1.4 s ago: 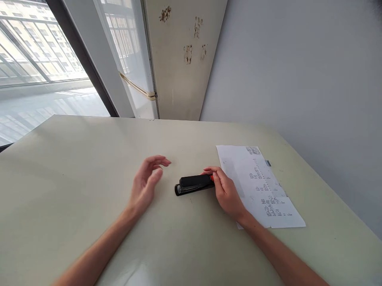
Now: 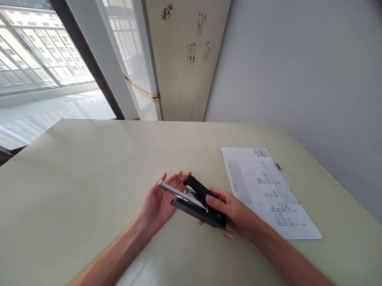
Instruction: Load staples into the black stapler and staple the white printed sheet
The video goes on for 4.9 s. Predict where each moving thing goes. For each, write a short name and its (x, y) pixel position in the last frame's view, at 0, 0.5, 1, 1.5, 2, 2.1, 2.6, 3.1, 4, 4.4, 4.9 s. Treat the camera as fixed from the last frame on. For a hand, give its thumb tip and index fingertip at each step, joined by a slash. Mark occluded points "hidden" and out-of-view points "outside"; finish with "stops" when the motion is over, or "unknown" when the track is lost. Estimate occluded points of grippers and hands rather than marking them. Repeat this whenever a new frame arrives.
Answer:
black stapler: (200, 204) (205, 197) (205, 189) (205, 189) (201, 186) (201, 186) (201, 186) (201, 186) (209, 188) (189, 172) (152, 140)
silver staple strip: hidden (165, 191) (164, 192) (172, 203) (181, 216) (183, 215) (190, 220) (192, 216) (297, 174) (297, 177) (297, 177)
left hand: (169, 173)/(182, 174) (168, 174)/(173, 175) (180, 184)/(178, 168) (187, 188)/(189, 185) (183, 188)/(196, 194) (183, 189)/(198, 193) (188, 191)/(208, 196) (188, 190)/(210, 193) (204, 193)/(196, 161) (183, 175)/(175, 160) (148, 145)/(138, 137)
right hand: (205, 196)/(198, 203) (209, 190)/(202, 196) (207, 192)/(207, 187) (208, 192)/(208, 185) (211, 196)/(214, 179) (205, 209)/(204, 194) (193, 223)/(195, 217) (191, 223)/(191, 210) (289, 175)/(289, 172) (291, 176)/(290, 169) (274, 180)/(267, 177)

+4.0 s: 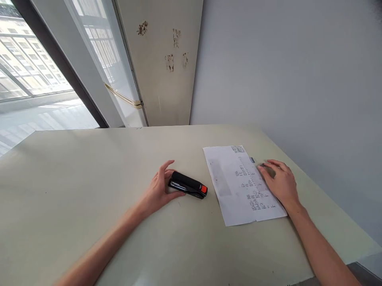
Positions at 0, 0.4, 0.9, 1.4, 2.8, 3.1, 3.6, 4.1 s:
black stapler: (188, 185) (171, 174) (135, 148) stops
white printed sheet: (240, 184) (240, 184) (240, 184) (240, 184) (228, 190) (219, 202) (196, 219) (141, 216)
silver staple strip: (252, 160) (252, 160) (252, 160) (252, 160) (221, 166) (213, 167) (184, 181) (149, 176)
left hand: (186, 191)/(178, 163) (167, 178)/(159, 164) (132, 153)/(122, 146) (119, 163)/(114, 158) (128, 169)/(129, 170) (131, 170)/(132, 171) (154, 200)/(155, 177) (130, 178)/(124, 166)
right hand: (261, 168)/(262, 166) (262, 168)/(262, 162) (247, 173)/(242, 172) (244, 175)/(240, 174) (237, 162)/(233, 153) (225, 166)/(220, 158) (218, 172)/(215, 174) (209, 187)/(206, 190)

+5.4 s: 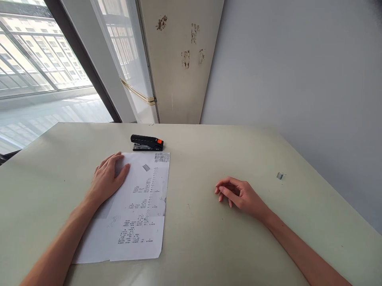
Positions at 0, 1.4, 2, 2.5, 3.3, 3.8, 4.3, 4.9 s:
black stapler: (147, 143) (147, 143) (147, 143) (147, 143) (165, 146) (223, 187) (219, 187) (218, 187)
left hand: (129, 165)/(125, 157) (129, 165)/(126, 158) (127, 164)/(124, 156) (142, 143)/(139, 128) (163, 149)/(160, 140) (224, 191)/(220, 186) (206, 195)/(204, 185) (205, 193)/(202, 190)
right hand: (220, 187)/(216, 191) (219, 187)/(215, 191) (220, 187)/(216, 191) (220, 187)/(216, 191) (223, 186)/(218, 188) (237, 171)/(229, 176) (237, 171)/(227, 175) (235, 171)/(226, 174)

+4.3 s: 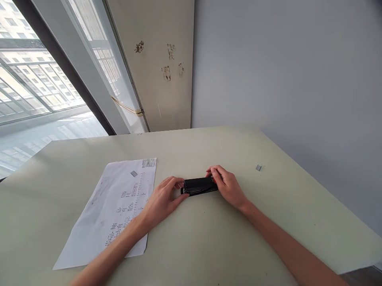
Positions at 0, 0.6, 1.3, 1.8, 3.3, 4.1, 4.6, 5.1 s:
silver staple strip: (134, 173) (134, 173) (134, 173) (134, 173) (153, 185) (160, 189) (169, 191) (169, 191)
left hand: (187, 194)/(185, 186) (186, 193)/(184, 191) (167, 190)/(170, 188) (130, 177)/(136, 168) (154, 187)/(161, 183) (160, 190)/(164, 187) (168, 193)/(172, 189) (167, 193)/(171, 188)
right hand: (212, 169)/(206, 174) (212, 169)/(207, 173) (201, 187)/(201, 180) (201, 186)/(201, 181) (200, 187)/(200, 183) (200, 188)/(200, 183) (198, 192)/(197, 187) (198, 193)/(196, 187)

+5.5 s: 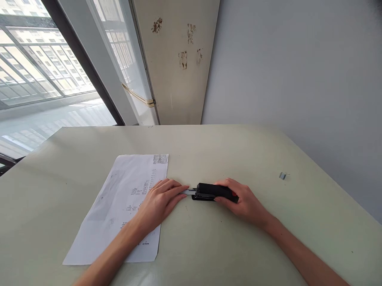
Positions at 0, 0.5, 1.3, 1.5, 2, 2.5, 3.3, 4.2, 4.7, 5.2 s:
black stapler: (215, 192) (216, 197) (210, 211) (208, 212) (211, 204) (217, 198) (223, 190) (224, 190) (224, 191) (215, 191)
white printed sheet: (127, 204) (127, 204) (127, 204) (127, 204) (130, 206) (154, 232) (164, 243) (172, 248) (176, 248) (185, 250)
silver staple strip: (188, 192) (188, 206) hidden hidden hidden hidden hidden hidden hidden hidden
left hand: (184, 195)/(191, 188) (184, 212)/(185, 209) (198, 222)/(194, 208) (197, 219)/(192, 207) (157, 168)/(155, 162) (148, 177)/(139, 175) (163, 200)/(155, 192) (169, 189)/(173, 192) (173, 188)/(179, 190) (183, 188)/(190, 189)
right hand: (216, 197)/(212, 190) (219, 200)/(214, 193) (208, 218)/(208, 206) (207, 219)/(208, 208) (210, 208)/(210, 200) (216, 201)/(215, 194) (224, 192)/(223, 184) (221, 192)/(221, 184) (220, 194)/(220, 186) (214, 177)/(209, 177)

